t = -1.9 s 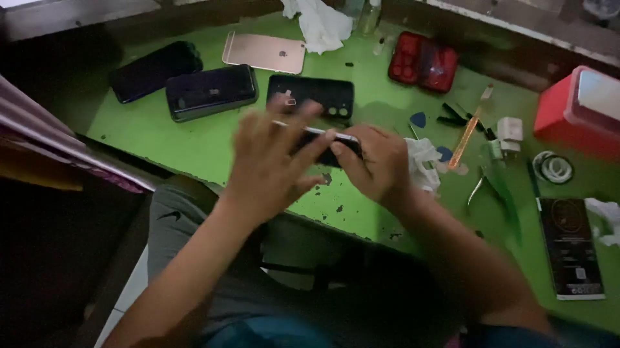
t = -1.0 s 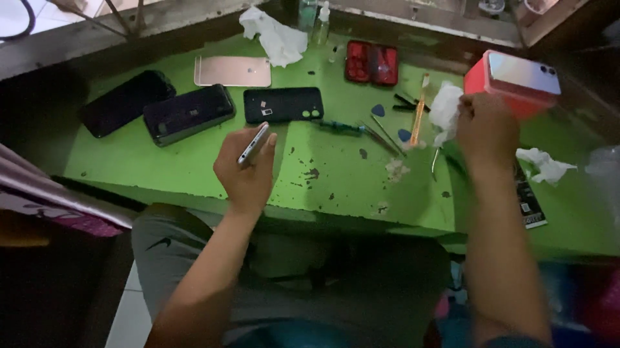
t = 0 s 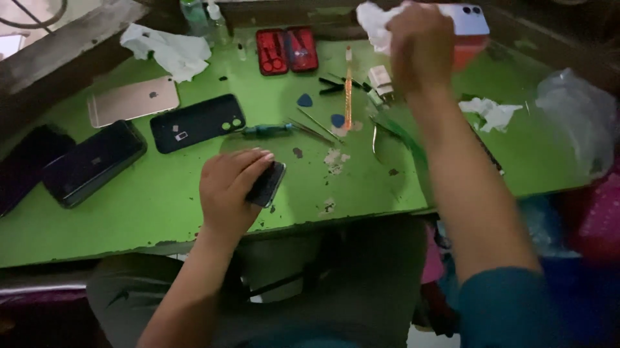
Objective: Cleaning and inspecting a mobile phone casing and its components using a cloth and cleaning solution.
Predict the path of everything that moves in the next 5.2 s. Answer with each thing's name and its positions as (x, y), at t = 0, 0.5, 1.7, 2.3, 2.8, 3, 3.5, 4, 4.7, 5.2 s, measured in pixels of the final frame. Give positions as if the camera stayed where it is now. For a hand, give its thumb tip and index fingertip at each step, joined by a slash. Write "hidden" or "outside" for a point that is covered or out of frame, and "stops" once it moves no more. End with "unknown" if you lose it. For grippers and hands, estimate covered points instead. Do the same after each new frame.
silver iPhone: (263, 182) (261, 185) (246, 185) (248, 188) (250, 189) (253, 188) (248, 183) (242, 183) (246, 186) (245, 191)
crumpled white tissue: (380, 25) (380, 61) stops
small black precision screwdriver: hidden hidden (313, 131) (275, 167) (268, 165) (269, 165) (343, 111) (324, 116) stops
small black precision screwdriver: hidden hidden hidden (366, 86) (366, 86) (366, 86) (366, 86) (371, 86) (367, 81) (247, 140)
left hand: (276, 172)/(272, 157) (268, 170)/(276, 157) (255, 167)/(257, 150) (251, 178)/(256, 154) (251, 182)/(258, 156) (258, 181)/(258, 156) (259, 159)/(255, 148) (255, 158)/(251, 146) (262, 174)/(250, 150) (266, 195)/(251, 155)
right hand: (398, 20)/(394, 50) (381, 107)/(377, 102) (318, 142)/(317, 139) (281, 173)/(275, 162) (280, 178)/(276, 167) (276, 175)/(273, 164) (348, 117)/(352, 116) (375, 99)/(383, 100) (381, 85)/(380, 89) (259, 133)/(256, 129)

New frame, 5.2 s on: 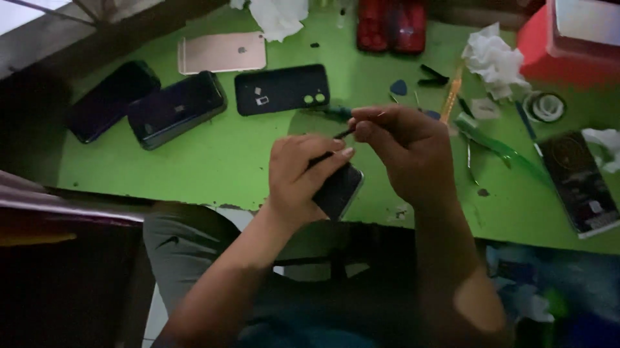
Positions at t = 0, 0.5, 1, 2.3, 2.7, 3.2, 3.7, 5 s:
silver iPhone: (336, 189) (320, 187) (198, 168) (177, 142) (174, 147) (176, 147) (179, 147) (270, 120)
small black precision screwdriver: (349, 131) (341, 120) (300, 31) (255, 58) (254, 55) (256, 52) (266, 64) (307, 59)
left hand: (359, 199)/(353, 150) (338, 176)/(332, 151) (211, 147)/(198, 136) (189, 138)/(174, 126) (184, 145)/(168, 134) (185, 145)/(181, 130) (190, 141)/(180, 126) (281, 112)/(276, 93)
right hand: (361, 126)/(359, 120) (344, 111)/(336, 99) (298, 34)/(304, 28) (255, 68)/(247, 42) (255, 66)/(247, 43) (256, 61)/(247, 37) (271, 88)/(261, 77) (306, 107)/(302, 97)

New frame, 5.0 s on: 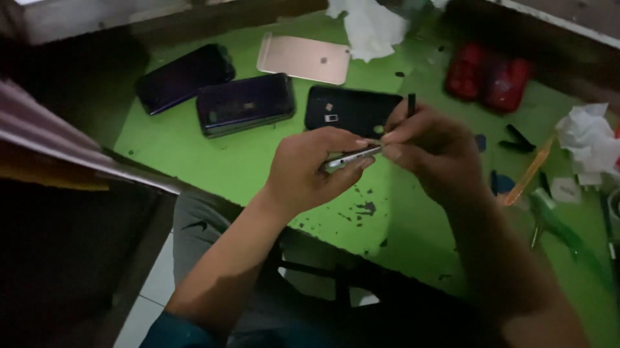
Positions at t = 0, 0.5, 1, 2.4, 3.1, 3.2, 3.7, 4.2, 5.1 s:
silver iPhone: (351, 159) (351, 169) (355, 169) (348, 135) (357, 159) (358, 159) (360, 160) (361, 161) (354, 157)
small black precision screwdriver: (411, 108) (403, 133) (406, 133) (404, 119) (426, 140) (427, 140) (427, 140) (423, 146) (409, 153)
left hand: (365, 155)/(368, 135) (375, 171)/(364, 155) (379, 169)/(365, 158) (368, 139)/(377, 137) (370, 157)/(365, 141) (373, 155)/(366, 142) (376, 158)/(366, 143) (375, 157)/(367, 143) (373, 159)/(360, 142)
right hand: (387, 152)/(388, 142) (374, 170)/(379, 161) (378, 171)/(381, 164) (383, 138)/(378, 137) (383, 145)/(387, 157) (384, 146)/(385, 158) (380, 145)/(394, 160) (381, 148)/(383, 156) (367, 148)/(389, 170)

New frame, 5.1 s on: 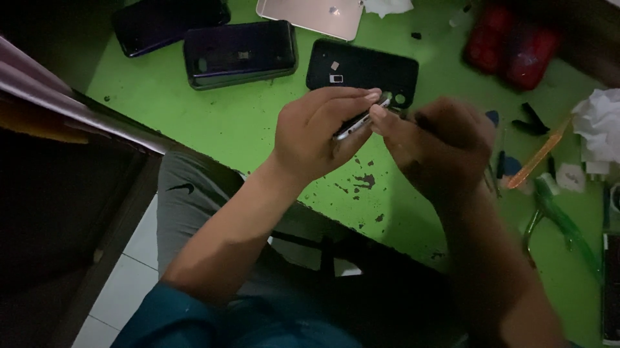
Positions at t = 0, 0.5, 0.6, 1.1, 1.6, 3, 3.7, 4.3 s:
silver iPhone: (360, 120) (370, 112) (368, 120) (366, 132) (372, 141) (371, 148) (372, 148) (382, 156)
small black precision screwdriver: (422, 120) (449, 97) (450, 94) (451, 86) (452, 71) (441, 71) (439, 72) (444, 71)
left hand: (382, 124)/(370, 103) (392, 125)/(388, 94) (394, 125)/(389, 94) (384, 127)/(380, 102) (381, 115)/(385, 101) (391, 125)/(392, 108) (393, 125)/(392, 109) (406, 137)/(406, 123)
right hand: (375, 111)/(397, 138) (396, 98)/(405, 107) (397, 96)/(414, 110) (386, 105)/(413, 105) (465, 71)/(472, 41) (425, 77)/(466, 35) (421, 80)/(463, 43) (443, 69)/(462, 49)

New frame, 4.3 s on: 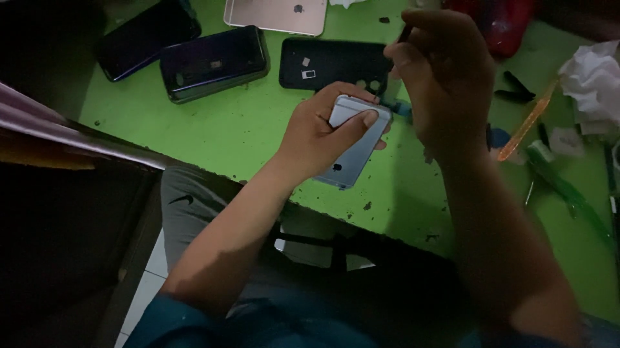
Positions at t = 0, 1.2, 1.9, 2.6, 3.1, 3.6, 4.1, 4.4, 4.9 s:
silver iPhone: (353, 141) (332, 166) stops
small black precision screwdriver: (398, 48) (368, 79) stops
left hand: (372, 119)/(372, 105) (353, 135)/(354, 125) (353, 134)/(355, 124) (355, 134)/(355, 127) (354, 135)/(353, 125) (354, 136)/(354, 129) (368, 140)/(367, 129) stops
right hand: (398, 47)/(408, 23) (369, 74)/(369, 46) (380, 66)/(369, 52) (372, 72)/(378, 55) (368, 77)/(370, 53) (370, 74)/(374, 54) (375, 71)/(376, 52) (373, 68)/(376, 40) (373, 72)/(381, 46)

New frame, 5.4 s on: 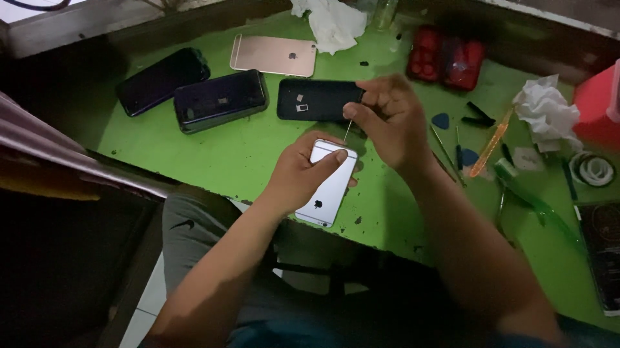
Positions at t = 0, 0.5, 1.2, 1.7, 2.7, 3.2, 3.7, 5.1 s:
silver iPhone: (326, 183) (325, 184) (325, 186) (325, 187) (280, 172) (250, 152) (286, 150) (294, 139)
small black precision screwdriver: (354, 110) (352, 111) (354, 110) (353, 108) (328, 104) (310, 111) (357, 101) (350, 115)
left hand: (350, 154)/(353, 149) (353, 155)/(354, 151) (342, 159)/(342, 151) (342, 160)/(341, 152) (261, 134)/(285, 108) (251, 131)/(254, 116) (287, 134)/(292, 113) (303, 134)/(306, 100)
right hand: (357, 106)/(363, 85) (355, 104)/(359, 85) (357, 114)/(350, 94) (353, 116)/(350, 95) (329, 110)/(314, 93) (314, 118)/(306, 107) (334, 95)/(336, 90) (312, 122)/(312, 112)

